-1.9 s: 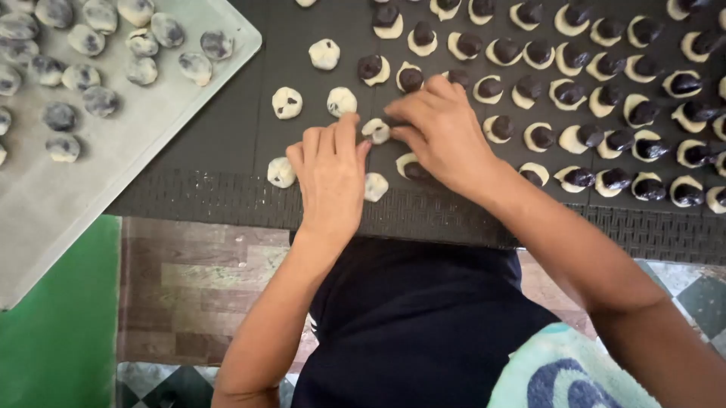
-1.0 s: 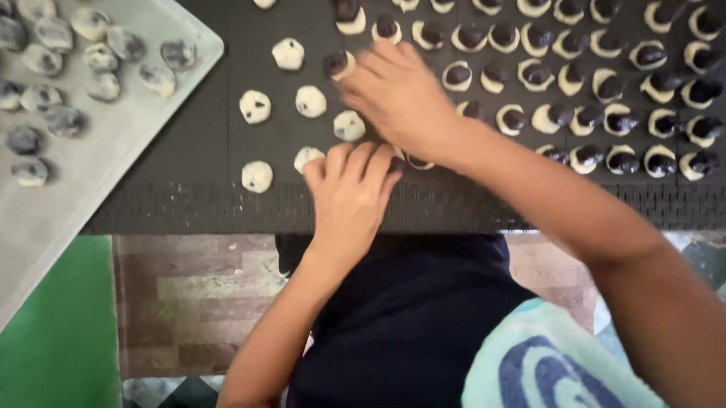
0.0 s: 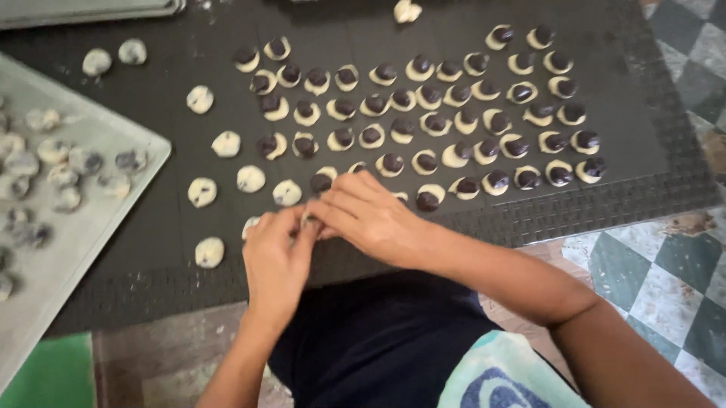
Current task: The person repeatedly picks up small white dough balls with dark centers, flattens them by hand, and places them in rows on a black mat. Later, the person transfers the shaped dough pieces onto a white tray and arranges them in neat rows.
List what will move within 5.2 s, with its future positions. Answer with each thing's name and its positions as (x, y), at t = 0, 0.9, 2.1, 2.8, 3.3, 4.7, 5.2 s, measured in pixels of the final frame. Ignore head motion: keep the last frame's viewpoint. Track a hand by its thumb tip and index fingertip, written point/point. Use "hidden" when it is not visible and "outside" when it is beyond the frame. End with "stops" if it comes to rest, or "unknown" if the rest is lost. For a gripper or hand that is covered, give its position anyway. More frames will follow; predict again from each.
left hand: (315, 222)/(311, 217) (310, 213)/(299, 182) (218, 220)/(203, 188) (324, 177)/(311, 164) (312, 174)/(314, 175) (306, 184)/(303, 174) (262, 191)/(244, 154)
right hand: (313, 232)/(307, 206) (304, 233)/(313, 214) (250, 238)/(223, 178) (322, 186)/(321, 186) (314, 179)/(312, 161) (315, 180)/(333, 176) (253, 168)/(238, 112)

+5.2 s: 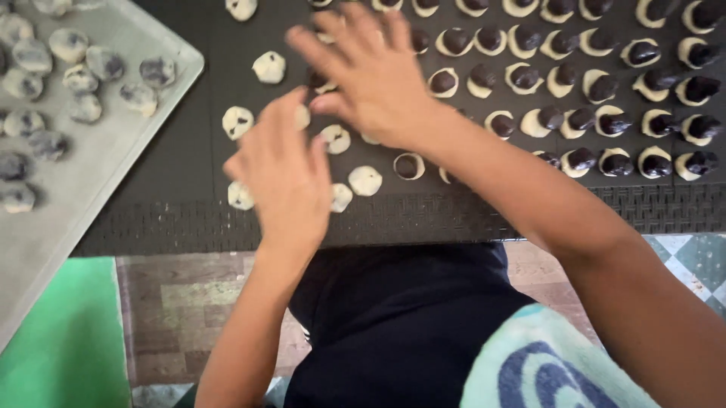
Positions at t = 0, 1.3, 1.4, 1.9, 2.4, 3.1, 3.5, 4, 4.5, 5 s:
white dough piece with dark filling: (321, 80) (321, 80) (321, 80) (321, 80) (321, 80) (321, 80) (321, 80) (334, 87) (329, 88) (326, 82)
left hand: (319, 141)/(303, 92) (424, 176)/(421, 168) (426, 175)/(417, 179) (413, 157)/(416, 155) (419, 181)/(439, 143) (406, 190)/(415, 173) (290, 108)/(293, 74) (313, 92)/(326, 81) (316, 88)/(309, 82) (320, 47)/(337, 44)
right hand: (311, 111)/(296, 32) (427, 183)/(434, 174) (429, 205)/(435, 164) (442, 186)/(442, 171) (423, 175)/(435, 180) (412, 185)/(418, 174) (347, 160)/(340, 94) (327, 62)/(334, 64) (330, 86)/(321, 77) (313, 55)/(319, 52)

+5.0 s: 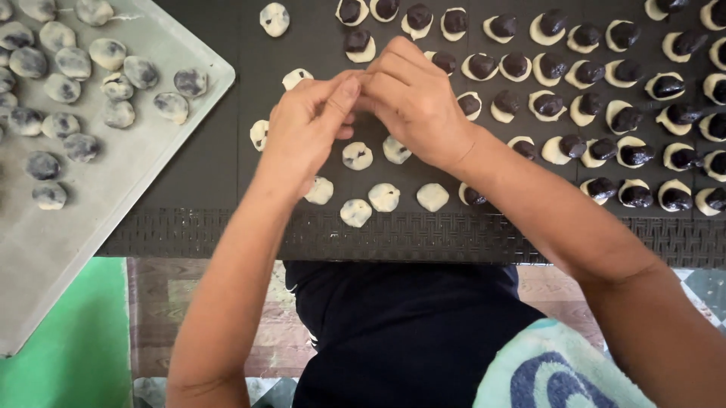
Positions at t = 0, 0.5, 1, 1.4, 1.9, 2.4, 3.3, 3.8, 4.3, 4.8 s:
white dough piece with dark filling: (360, 45) (360, 45) (360, 45) (362, 46) (364, 48) (367, 49) (356, 47) (342, 46) (326, 45) (320, 44)
left hand: (356, 81)/(369, 75) (340, 85)/(354, 76) (331, 105)/(323, 93) (325, 98)/(331, 101) (266, 53)/(274, 42) (354, 48)/(358, 41) (350, 55)/(356, 44) (327, 6)/(357, 29) (327, 37)/(328, 44) (297, 47)/(309, 7)
right hand: (347, 87)/(354, 85) (343, 96)/(360, 98) (358, 97)/(356, 86) (328, 66)/(343, 72) (282, 36)/outside (366, 26)/(363, 27) (358, 40)/(354, 29) (326, 3)/(332, 5) (316, 28)/(325, 35) (321, 37)/(329, 40)

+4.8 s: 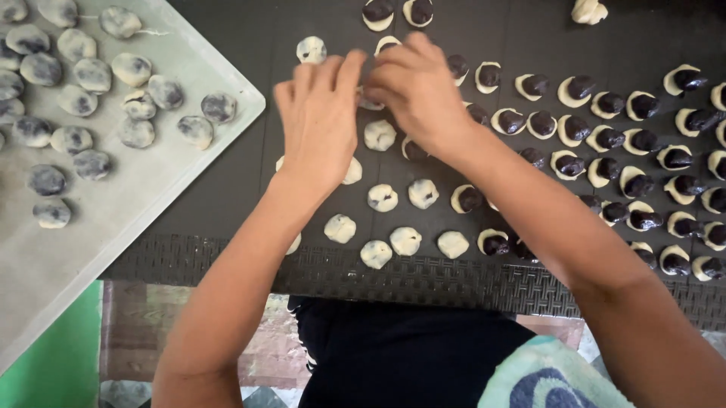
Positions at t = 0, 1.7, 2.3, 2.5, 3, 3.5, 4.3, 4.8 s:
white dough piece with dark filling: (387, 46) (387, 46) (390, 53) (393, 50) (389, 45) (383, 55) (377, 61) (378, 61)
left hand: (341, 96)/(361, 60) (373, 104)/(363, 83) (389, 64)/(392, 29) (389, 59)/(385, 39) (399, 39)/(395, 59) (385, 31)/(385, 41) (366, 69)/(367, 68) (299, 31)/outside
right hand: (366, 87)/(374, 92) outside (405, 33)/(400, 46) (404, 55)/(395, 37) (387, 56)/(399, 20) (396, 45)/(402, 43) (375, 61)/(395, 57) (307, 22)/outside

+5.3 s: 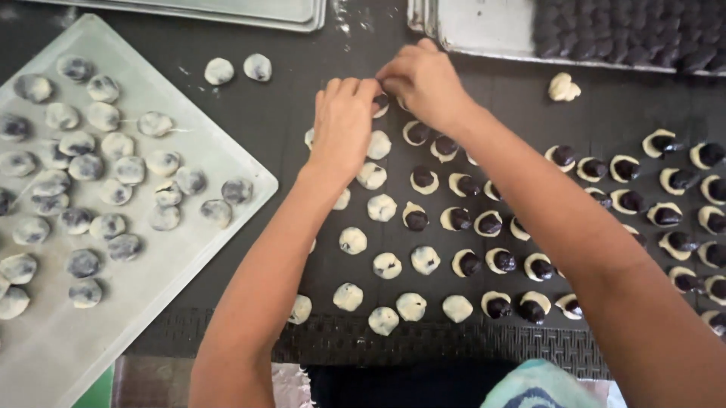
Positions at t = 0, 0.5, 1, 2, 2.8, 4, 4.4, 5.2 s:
white dough piece with dark filling: (379, 103) (376, 105) (362, 97) hidden hidden hidden (514, 86) (514, 86)
left hand: (374, 108)/(377, 100) (373, 112)/(365, 103) (371, 95)/(368, 112) (342, 115)/(357, 64) (304, 125)/(291, 77) unknown
right hand: (381, 78)/(379, 76) (381, 111)/(374, 94) (361, 117)/(367, 85) (361, 110)/(373, 107) (305, 80)/(299, 27) (518, 108)/(526, 94) (429, 79)/(417, 83) (408, 99)/(409, 90)

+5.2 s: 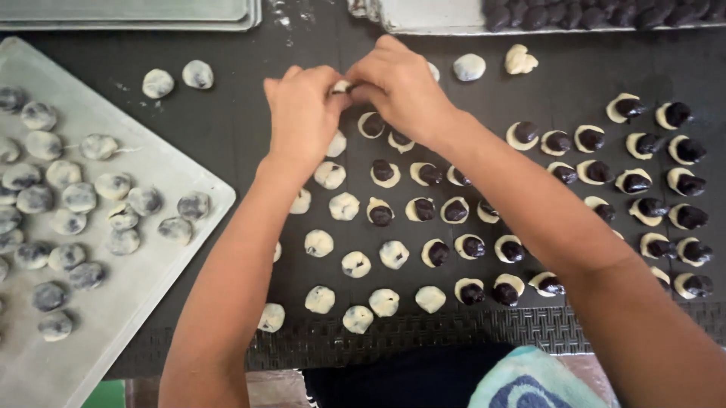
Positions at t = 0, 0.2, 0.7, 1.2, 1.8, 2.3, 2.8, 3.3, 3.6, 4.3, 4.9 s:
white dough piece with dark filling: (344, 87) (326, 80) (310, 101) (309, 114) (309, 115) (310, 110) stops
white dough piece with dark filling: (371, 125) (371, 125) (371, 125) hidden hidden hidden hidden (372, 127) (374, 125) (377, 123) (366, 109)
left hand: (342, 95)/(341, 94) (336, 81)/(338, 89) (304, 91)/(311, 91) (288, 125)/(290, 75) (292, 118)/(297, 107) (289, 123)/(302, 113) (288, 128)/(285, 127) (374, 135)/(366, 123) (373, 135)/(364, 124) (388, 104)/(395, 101) (357, 107)/(367, 59)
right hand: (351, 95)/(350, 86) (328, 98)/(330, 70) (307, 97)/(306, 92) (310, 106)/(312, 98) (306, 107)/(311, 110) (307, 109)/(305, 106) (249, 75)/(234, 26) (374, 114)/(378, 113) (382, 136)/(372, 122) (389, 100)/(390, 108) (369, 118)/(375, 100)

